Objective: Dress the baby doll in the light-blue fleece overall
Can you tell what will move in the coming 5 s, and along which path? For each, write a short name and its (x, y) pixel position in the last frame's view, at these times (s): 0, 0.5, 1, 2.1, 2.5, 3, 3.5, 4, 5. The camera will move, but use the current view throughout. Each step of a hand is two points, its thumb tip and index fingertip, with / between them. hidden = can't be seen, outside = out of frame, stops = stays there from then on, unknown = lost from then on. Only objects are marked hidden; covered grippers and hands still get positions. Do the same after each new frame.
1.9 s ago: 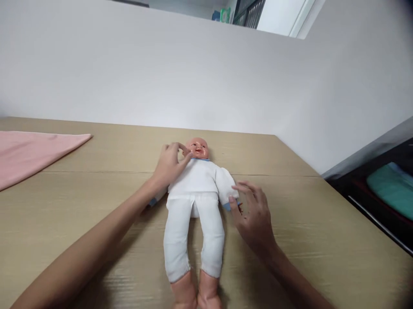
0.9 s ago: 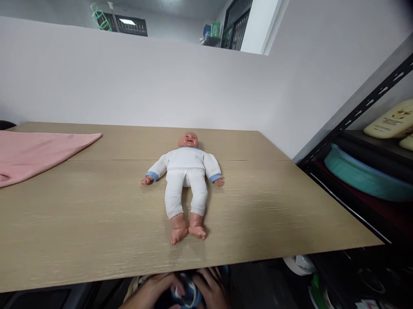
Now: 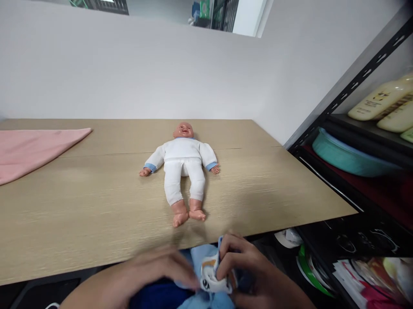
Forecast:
light-blue fleece overall: (208, 282) (192, 219) (207, 201) (190, 171) (194, 174) (189, 166) (188, 157) (190, 185) (186, 224)
left hand: outside/(198, 266) (193, 211)/(201, 185) (197, 200)/(201, 183) (179, 166)/(175, 165) (180, 156)/(180, 160) (170, 144)/(173, 156) (171, 151)/(169, 160) (187, 187)/(183, 164) (169, 218)/(170, 210)
right hand: (229, 290)/(221, 287) (216, 187)/(214, 183) (214, 168)/(209, 165) (188, 158)/(177, 155) (200, 173)/(180, 157) (204, 177)/(184, 172) (194, 157)/(182, 147) (189, 183)/(195, 181) (184, 216)/(171, 192)

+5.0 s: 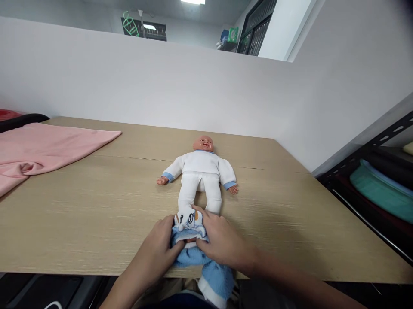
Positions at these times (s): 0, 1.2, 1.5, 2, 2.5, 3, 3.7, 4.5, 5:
light-blue fleece overall: (199, 249) (199, 224) (201, 218) (199, 210) (204, 221) (205, 223) (203, 214) (205, 221) (204, 215)
left hand: (182, 237)/(183, 227) (177, 209)/(180, 200) (177, 204)/(182, 196) (177, 198)/(180, 188) (180, 192)/(181, 183) (208, 210)/(212, 196) (210, 199)/(207, 189) (213, 206)/(215, 204) (218, 189)/(213, 188)
right hand: (198, 238)/(187, 208) (193, 222)/(185, 205) (194, 218)/(187, 196) (201, 195)/(199, 186) (219, 212)/(218, 202) (224, 211)/(218, 215) (219, 210)/(211, 205) (219, 209)/(220, 220) (219, 219)/(224, 219)

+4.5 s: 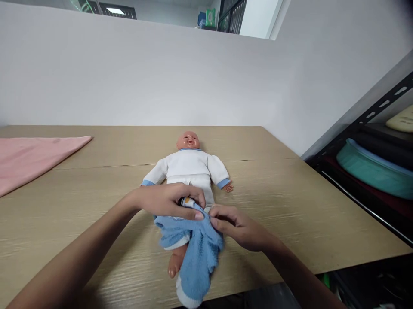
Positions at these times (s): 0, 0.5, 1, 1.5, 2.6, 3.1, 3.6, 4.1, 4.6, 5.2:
light-blue fleece overall: (194, 239) (192, 232) (194, 235) (196, 235) (198, 226) (201, 228) (200, 218) (210, 226) (215, 242) (211, 242)
left hand: (202, 220)/(204, 214) (206, 198)/(200, 196) (205, 212)/(205, 196) (205, 209)/(209, 202) (203, 207)/(204, 203) (190, 229)/(201, 215) (206, 221)/(212, 214) (207, 226)/(207, 214) (208, 235)/(210, 219) (209, 235)/(213, 215)
right hand: (210, 221)/(213, 232) (212, 232)/(218, 230) (211, 231)/(210, 208) (217, 236)/(209, 218) (211, 241)/(212, 235) (218, 227)/(206, 216) unknown

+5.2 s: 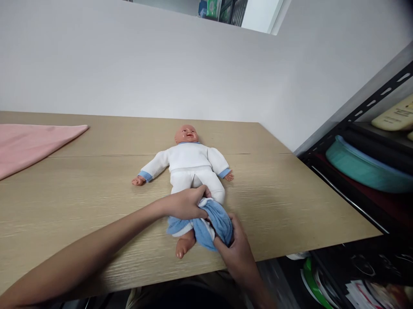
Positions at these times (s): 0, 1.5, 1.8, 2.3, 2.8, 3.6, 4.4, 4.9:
baby doll in white outfit: (190, 169) (192, 164) (191, 161) (190, 161) (190, 164) (193, 166) (188, 165) (189, 165)
light-blue fleece overall: (208, 225) (202, 201) (198, 195) (192, 188) (192, 183) (194, 182) (189, 182) (191, 184)
left hand: (206, 218)/(211, 201) (188, 199)/(181, 190) (178, 182)/(181, 177) (176, 171)/(173, 169) (177, 162)/(176, 164) (172, 163)/(176, 158) (171, 165)/(173, 165) (167, 164)/(172, 158)
right hand: (217, 235)/(218, 221) (217, 176)/(218, 178) (212, 173)/(213, 175) (205, 163)/(207, 164) (206, 162)/(208, 167) (213, 164)/(209, 163) (205, 162)/(205, 167) (211, 160)/(209, 160)

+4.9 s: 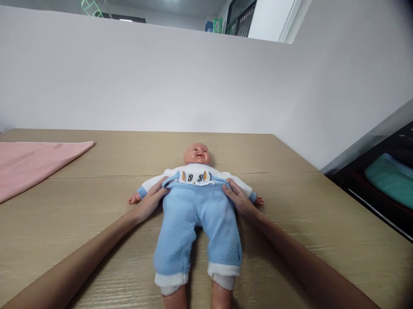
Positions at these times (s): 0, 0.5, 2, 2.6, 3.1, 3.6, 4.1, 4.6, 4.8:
left hand: (171, 189)/(176, 180) (170, 182)/(169, 188) (152, 188)/(154, 187) (158, 172)/(159, 176) (164, 167)/(164, 170) unknown
right hand: (222, 185)/(219, 183) (220, 185)/(222, 183) (178, 171)/(159, 175) (172, 168)/(175, 167) (175, 170)/(175, 166) (184, 169)/(183, 164) (183, 169)/(182, 166) (188, 167)/(188, 163) (188, 165)/(191, 164)

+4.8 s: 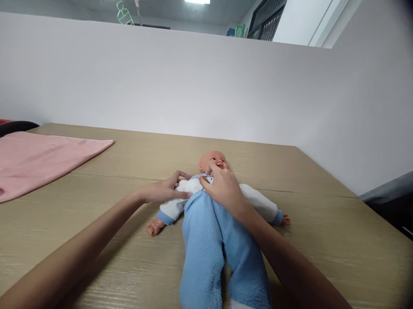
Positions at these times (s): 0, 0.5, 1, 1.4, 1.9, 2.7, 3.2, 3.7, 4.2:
left hand: (191, 193)/(192, 181) (179, 199)/(186, 187) (183, 196)/(190, 184) (242, 196)/(242, 192) (252, 197)/(251, 194) (244, 186)/(243, 186) (236, 180)/(235, 176) (230, 183)/(236, 180) (229, 183)/(235, 181)
right hand: (203, 176)/(206, 174) (202, 178)/(207, 179) (248, 204)/(242, 201) (258, 206)/(257, 195) (267, 204)/(277, 190) (253, 192)/(252, 198) (239, 177)/(237, 175) unknown

